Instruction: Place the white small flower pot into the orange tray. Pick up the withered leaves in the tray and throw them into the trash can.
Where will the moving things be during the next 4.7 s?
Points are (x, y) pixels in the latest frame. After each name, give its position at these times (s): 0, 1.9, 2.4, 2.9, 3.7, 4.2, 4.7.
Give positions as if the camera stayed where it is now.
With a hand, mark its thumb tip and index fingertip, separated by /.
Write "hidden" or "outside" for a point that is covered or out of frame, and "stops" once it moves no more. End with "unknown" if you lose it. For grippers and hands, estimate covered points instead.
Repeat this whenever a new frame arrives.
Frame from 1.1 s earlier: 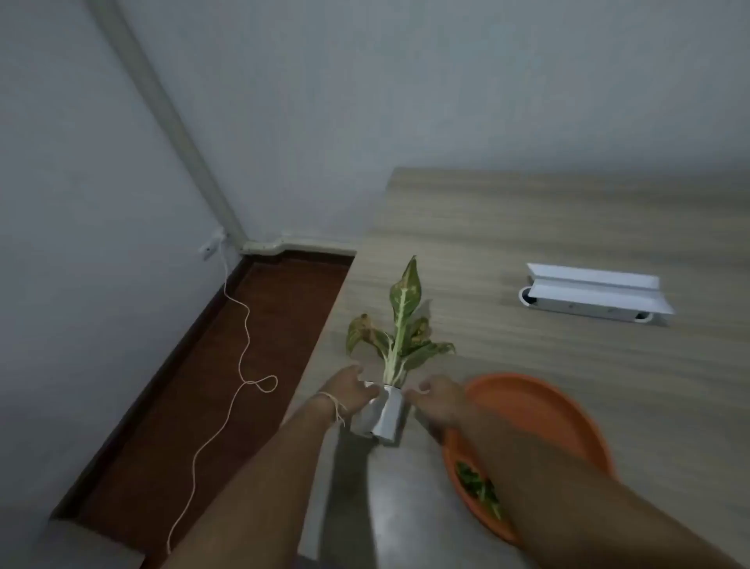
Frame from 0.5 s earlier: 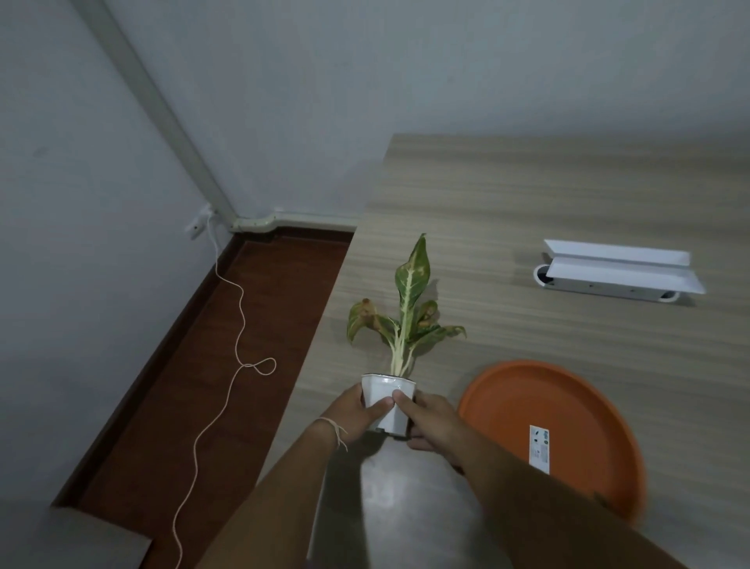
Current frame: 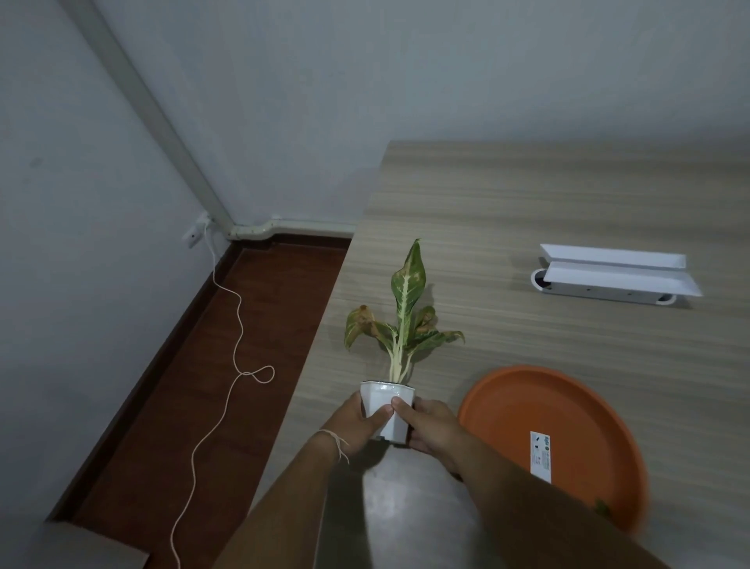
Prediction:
small white flower pot with plant: (388, 398) (523, 363) (551, 410) (542, 408) (536, 403) stops
bunch of withered green leaves: (497, 493) (497, 493) (497, 493) (497, 493) (497, 491) (499, 479) (501, 466)
left hand: (395, 404)/(392, 393) (529, 393)/(530, 360) (571, 422)/(536, 380) (539, 451)/(520, 398) (499, 510)/(501, 477) unknown
right hand: (393, 399)/(392, 403) (541, 391)/(539, 364) (562, 433)/(576, 396) (566, 456)/(578, 413) (511, 514)/(518, 496) unknown

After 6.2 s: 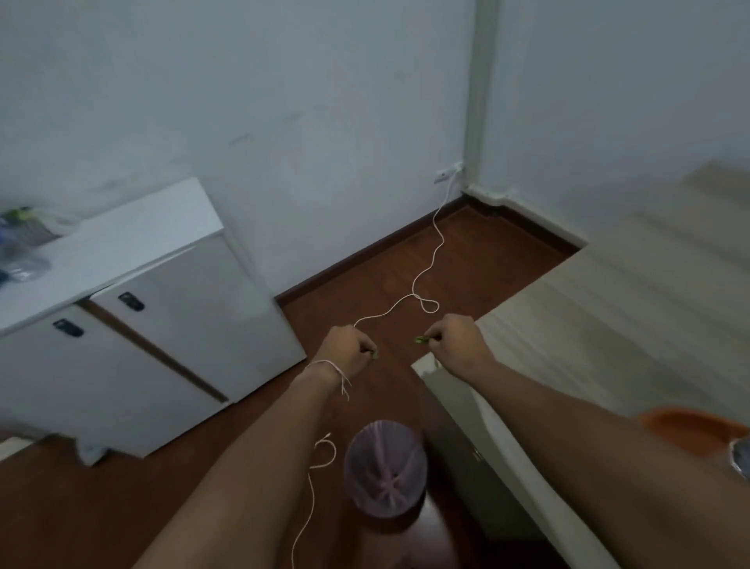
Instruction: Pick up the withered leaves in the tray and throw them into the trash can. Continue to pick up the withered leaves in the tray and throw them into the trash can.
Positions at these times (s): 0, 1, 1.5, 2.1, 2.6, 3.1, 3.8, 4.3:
bunch of withered green leaves: (420, 340) (361, 409) (366, 420) (385, 466) stops
bunch of withered green leaves: outside outside outside outside outside outside (698, 562) (686, 559)
left hand: (367, 354)/(375, 352) (338, 408)/(344, 405) (338, 415)/(346, 411) (342, 426)/(344, 428) (371, 360)/(374, 350) (581, 406)/(587, 387) outside/(724, 551) outside/(713, 566)
right hand: (435, 343)/(425, 342) (363, 405)/(359, 408) (366, 415)/(363, 418) (368, 424)/(370, 420) (423, 366)/(424, 352) (684, 473)/(675, 447) outside outside/(743, 553)

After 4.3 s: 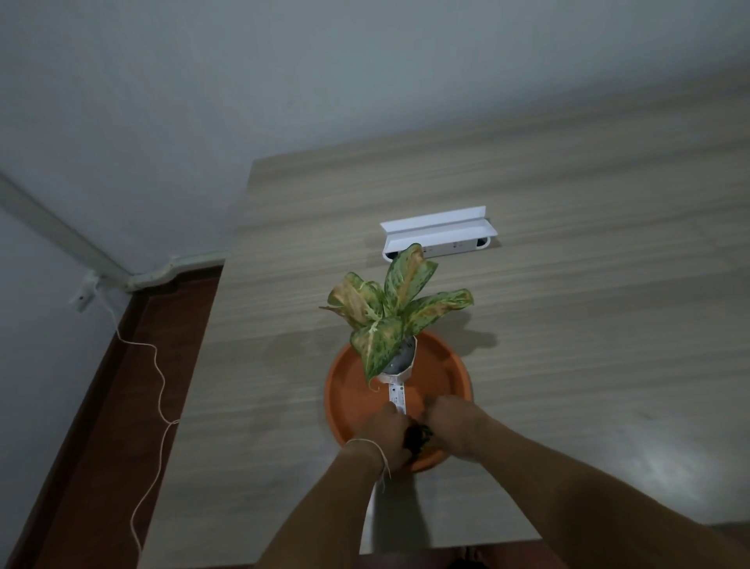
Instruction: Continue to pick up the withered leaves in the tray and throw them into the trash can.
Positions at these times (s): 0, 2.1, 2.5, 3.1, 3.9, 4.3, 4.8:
bunch of withered green leaves: (416, 438) (392, 417) (377, 401) (332, 417) outside outside outside
left hand: (412, 445)/(412, 440) (379, 413)/(376, 405) (375, 406)/(367, 396) (318, 434)/(313, 446) outside outside outside

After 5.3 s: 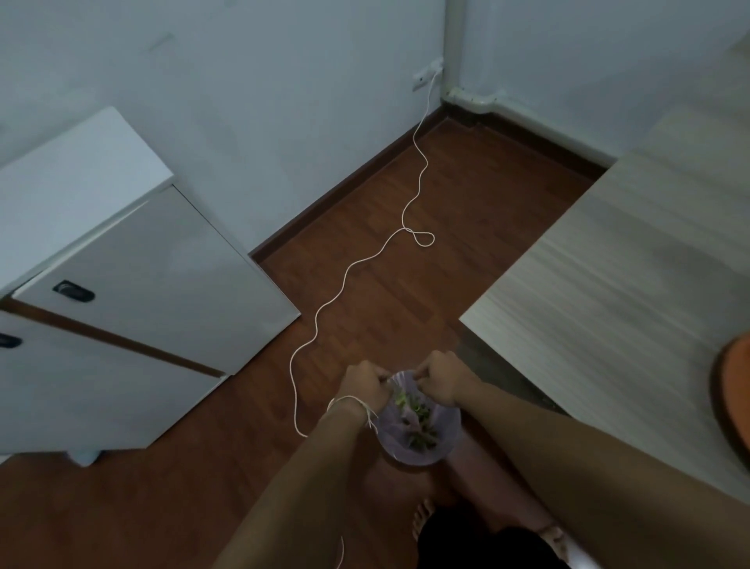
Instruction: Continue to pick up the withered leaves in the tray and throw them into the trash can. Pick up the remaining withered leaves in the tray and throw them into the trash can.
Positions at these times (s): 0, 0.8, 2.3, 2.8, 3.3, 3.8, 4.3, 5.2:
left hand: (392, 383)/(391, 385) (436, 343)/(433, 344) outside outside outside outside (617, 371)/(625, 372) (377, 384)/(386, 380)
right hand: (423, 382)/(419, 392) (488, 361)/(477, 354) outside outside outside outside (719, 395)/(706, 388) (418, 373)/(414, 375)

